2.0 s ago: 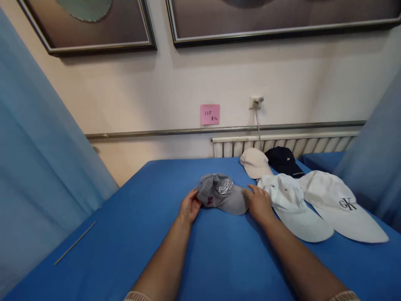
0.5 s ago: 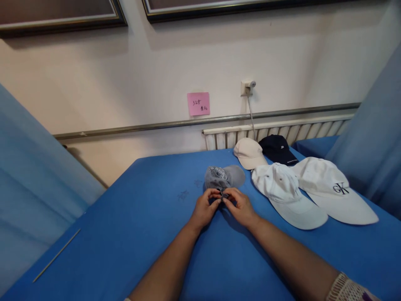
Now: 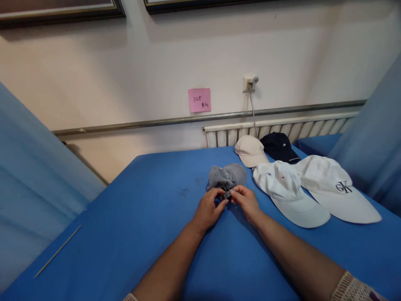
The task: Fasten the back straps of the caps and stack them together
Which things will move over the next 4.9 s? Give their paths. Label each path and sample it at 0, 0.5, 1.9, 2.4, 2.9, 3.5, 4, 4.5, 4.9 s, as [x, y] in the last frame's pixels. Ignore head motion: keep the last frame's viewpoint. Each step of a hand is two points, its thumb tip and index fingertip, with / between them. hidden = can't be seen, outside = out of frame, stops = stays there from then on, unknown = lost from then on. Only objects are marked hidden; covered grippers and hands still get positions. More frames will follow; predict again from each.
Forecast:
left hand: [227, 201]/[226, 195] [225, 200]/[226, 194] [225, 202]/[224, 196] [226, 202]/[221, 198] [227, 202]/[222, 200] [225, 200]/[223, 201] [223, 197]/[222, 193] [209, 196]/[215, 192] [208, 198]/[215, 193]
right hand: [230, 190]/[232, 196] [228, 192]/[229, 196] [227, 194]/[228, 197] [228, 200]/[224, 194] [227, 203]/[222, 197] [227, 202]/[222, 197] [225, 200]/[224, 195] [225, 204]/[223, 198] [223, 204]/[221, 198]

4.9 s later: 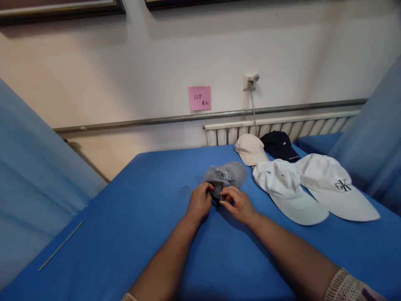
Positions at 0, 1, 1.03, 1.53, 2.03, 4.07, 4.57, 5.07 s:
gray baseball cap with white lettering: [224, 177] [220, 180] [220, 180] [216, 188] [211, 191] [164, 188] stops
white cap with small dark pony logo: [287, 191] [287, 191] [287, 191] [287, 191] [287, 191] [287, 191] [294, 191] [239, 192]
left hand: [208, 196]/[214, 191] [198, 190]/[202, 188] [197, 189]/[201, 186] [200, 185]/[202, 184] [191, 179]/[193, 179] [142, 195]/[137, 189] [204, 201]/[208, 194] [210, 202]/[214, 188]
right hand: [222, 202]/[220, 196] [220, 207]/[218, 203] [219, 208]/[217, 205] [231, 191]/[230, 185] [232, 181]/[232, 183] [236, 184]/[236, 183] [272, 174]/[267, 169] [249, 178]/[244, 176]

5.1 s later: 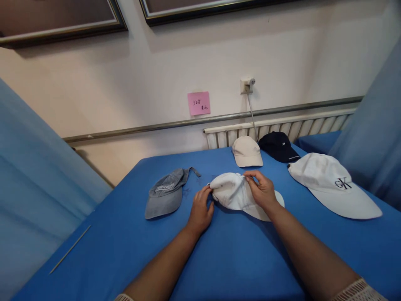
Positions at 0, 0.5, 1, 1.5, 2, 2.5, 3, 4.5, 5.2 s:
white cap with small dark pony logo: [238, 193] [247, 189] [249, 189] [249, 189] [250, 190] [249, 189] [252, 190] [251, 192] [238, 196]
left hand: [212, 204]/[215, 189] [215, 200]/[218, 190] [219, 205]/[221, 197] [222, 206]/[221, 205] [217, 206]/[220, 199] [219, 207]/[221, 200] [225, 206]/[225, 203] [216, 204]/[218, 197] [197, 190]/[195, 184]
right hand: [248, 178]/[243, 177] [229, 205]/[222, 197] [228, 209]/[222, 200] [228, 207]/[222, 199] [229, 207]/[224, 200] [229, 206]/[225, 201] [226, 202]/[226, 204] [223, 205]/[218, 199] [241, 185]/[243, 180]

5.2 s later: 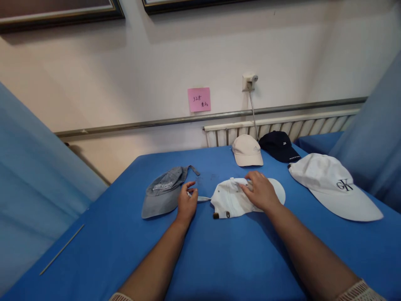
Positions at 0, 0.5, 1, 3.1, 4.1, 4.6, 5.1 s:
white cap with small dark pony logo: [238, 196] [237, 183] [222, 189] hidden [163, 188] stops
beige baseball cap: [247, 150] [247, 150] [247, 150] [247, 150] [244, 149] [229, 179] [240, 182]
left hand: [196, 190]/[194, 183] [205, 191]/[198, 186] [212, 195]/[211, 188] unknown
right hand: [242, 185]/[244, 180] [249, 174]/[252, 181] [242, 179]/[243, 182] [235, 191]/[236, 188] [249, 165]/[252, 163] [261, 174]/[261, 171] [223, 207]/[219, 195]

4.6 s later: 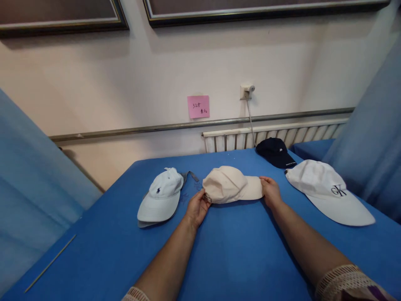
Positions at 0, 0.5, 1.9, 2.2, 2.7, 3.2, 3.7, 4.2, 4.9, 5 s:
beige baseball cap: [230, 185] [242, 188] [248, 186] stops
left hand: [205, 189]/[209, 187] [217, 196]/[221, 196] [229, 216]/[230, 211] [231, 214]/[231, 211] [230, 208]/[226, 207] [226, 216]/[229, 208] [225, 202]/[228, 206] [232, 210]/[230, 209] [225, 201]/[222, 206] [226, 202]/[224, 206]
right hand: [261, 180]/[261, 177] [223, 214]/[220, 201] [237, 212]/[227, 202] [237, 213]/[227, 204] [235, 211]/[227, 203] [234, 210]/[228, 205] [229, 210]/[227, 204] [230, 210]/[230, 208] [225, 215]/[223, 208] [225, 215]/[223, 209]

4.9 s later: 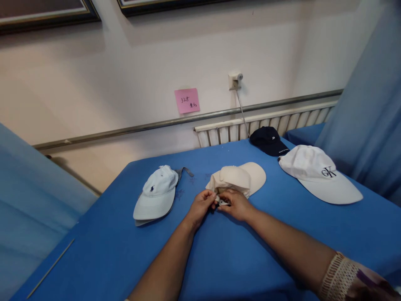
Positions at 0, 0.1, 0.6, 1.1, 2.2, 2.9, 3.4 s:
beige baseball cap: [236, 178] [236, 178] [236, 178] [233, 181] [224, 184] [226, 166] [225, 171]
left hand: [217, 194]/[215, 199] [218, 195]/[217, 199] [213, 198]/[217, 197] [194, 185]/[193, 184] [194, 187]/[190, 184] [194, 188]/[194, 184] [222, 198]/[223, 195]
right hand: [219, 208]/[217, 201] [219, 207]/[217, 202] [220, 202]/[219, 198] [219, 206]/[217, 201] [249, 175]/[247, 177] [252, 175]/[252, 170] [231, 185]/[231, 182]

